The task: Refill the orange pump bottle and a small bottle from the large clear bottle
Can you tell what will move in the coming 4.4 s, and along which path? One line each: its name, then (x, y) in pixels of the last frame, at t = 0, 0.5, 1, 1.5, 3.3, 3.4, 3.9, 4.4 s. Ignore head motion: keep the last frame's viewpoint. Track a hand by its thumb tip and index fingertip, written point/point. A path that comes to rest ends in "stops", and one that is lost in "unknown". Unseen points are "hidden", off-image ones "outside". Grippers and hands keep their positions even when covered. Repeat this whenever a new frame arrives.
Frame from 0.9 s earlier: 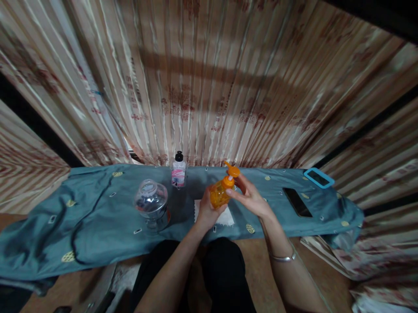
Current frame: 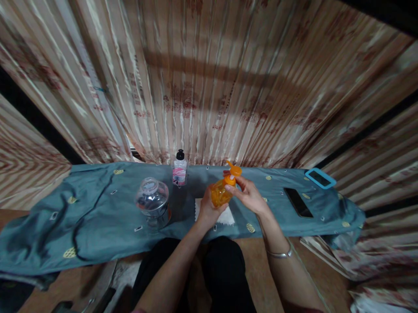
white tissue: (224, 216) (224, 216) (224, 216) (225, 220) (238, 194) (239, 190) (238, 187) (233, 192)
right hand: (224, 186)/(223, 176) (224, 183)/(227, 175) (225, 196)/(234, 182) (218, 202)/(220, 196) (220, 198)/(235, 182) (221, 193)/(232, 179) (225, 191)/(233, 176) (224, 201)/(236, 185)

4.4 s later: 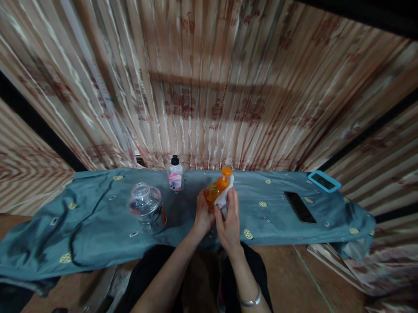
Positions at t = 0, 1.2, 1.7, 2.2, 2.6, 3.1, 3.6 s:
orange pump bottle: hidden (214, 194) (214, 194) (218, 196) (194, 191) stops
white tissue: (224, 197) (226, 183) (223, 189) (236, 213) (223, 200) (217, 211) (207, 219)
right hand: (217, 206)/(228, 189) (230, 184)/(227, 173) (225, 181)/(218, 182) (241, 208)/(233, 204) (219, 214)/(219, 207) (199, 227)/(198, 221) (201, 214)/(206, 201)

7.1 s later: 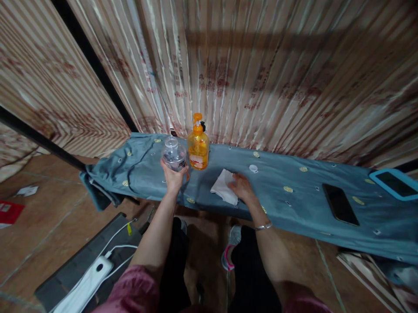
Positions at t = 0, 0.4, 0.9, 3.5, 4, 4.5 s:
orange pump bottle: (199, 148) (199, 148) (199, 148) (229, 164) stops
white tissue: (225, 187) (227, 184) (226, 181) (226, 181) (231, 188) (245, 147)
large clear bottle: (176, 159) (181, 162) (186, 164) stops
right hand: (228, 183)/(229, 177) (228, 183)/(230, 178) (239, 174)/(241, 171) unknown

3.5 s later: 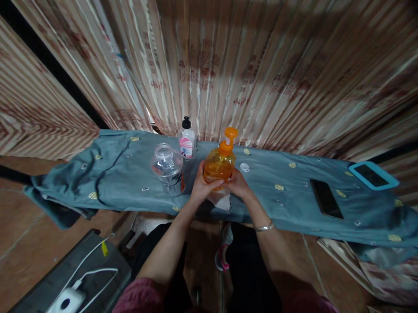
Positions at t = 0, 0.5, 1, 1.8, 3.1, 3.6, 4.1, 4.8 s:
orange pump bottle: (219, 166) (219, 165) (220, 166) (219, 169) (219, 167) (252, 172) (281, 158) (274, 145)
white tissue: (221, 200) (223, 198) (244, 159) (236, 168) (220, 199) (210, 186) (217, 179) (221, 176)
left hand: (222, 180)/(206, 161) (225, 178)/(211, 164) (228, 182)/(214, 166) (225, 185)/(210, 165) (224, 182)/(211, 167) (231, 188)/(223, 171) (226, 199)/(228, 185) (223, 196)/(225, 183)

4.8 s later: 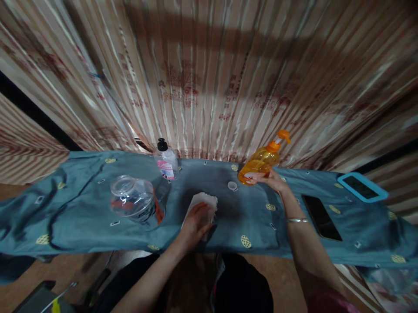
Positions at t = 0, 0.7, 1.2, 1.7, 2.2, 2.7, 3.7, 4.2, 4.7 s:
white tissue: (202, 207) (198, 224) (202, 231) stops
small bottle with pink label: (167, 164) (167, 164) (167, 164) (171, 165) (199, 196) (201, 199) stops
black bottle cap: (162, 144) (162, 144) (162, 144) (173, 142) (201, 176) (201, 186) stops
left hand: (210, 224)/(212, 208) (202, 217)/(204, 202) (193, 204)/(179, 185) (190, 203)/(173, 185) (208, 212)/(185, 185) (211, 211)/(195, 187) (211, 212)/(197, 190) stops
right hand: (254, 170)/(254, 165) (200, 203)/(202, 190) (185, 175)/(188, 165) (172, 156)/(175, 156) (193, 198)/(204, 189) (198, 192)/(210, 178) (198, 191)/(198, 183) (196, 191)/(200, 182) (199, 193)/(201, 179)

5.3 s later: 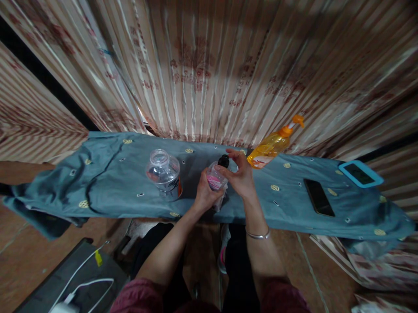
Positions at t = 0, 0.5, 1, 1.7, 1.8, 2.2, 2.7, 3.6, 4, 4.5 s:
large clear bottle: (165, 176) (165, 176) (165, 176) (165, 176) (165, 176) (165, 176) (165, 176) (195, 217) (258, 231) (264, 216)
black bottle cap: (223, 161) (224, 162) (223, 161) (240, 172) (237, 176) (238, 182) (238, 185) (238, 185) hidden hidden
left hand: (223, 188)/(211, 168) (223, 188)/(211, 169) (223, 188)/(211, 169) (223, 189)/(210, 167) (222, 190)/(207, 166) (219, 190)/(204, 166) (180, 216)/(171, 200) (210, 233)/(188, 196) (251, 270)/(230, 188) (222, 178)/(216, 153)
right hand: (217, 167)/(227, 156) (218, 167)/(223, 156) (220, 166)/(220, 154) (234, 170)/(237, 171) (232, 177)/(235, 176) (235, 182)/(238, 177) (247, 198)/(251, 192) (227, 236)/(212, 221) (269, 254)/(250, 237) (285, 238)/(270, 225)

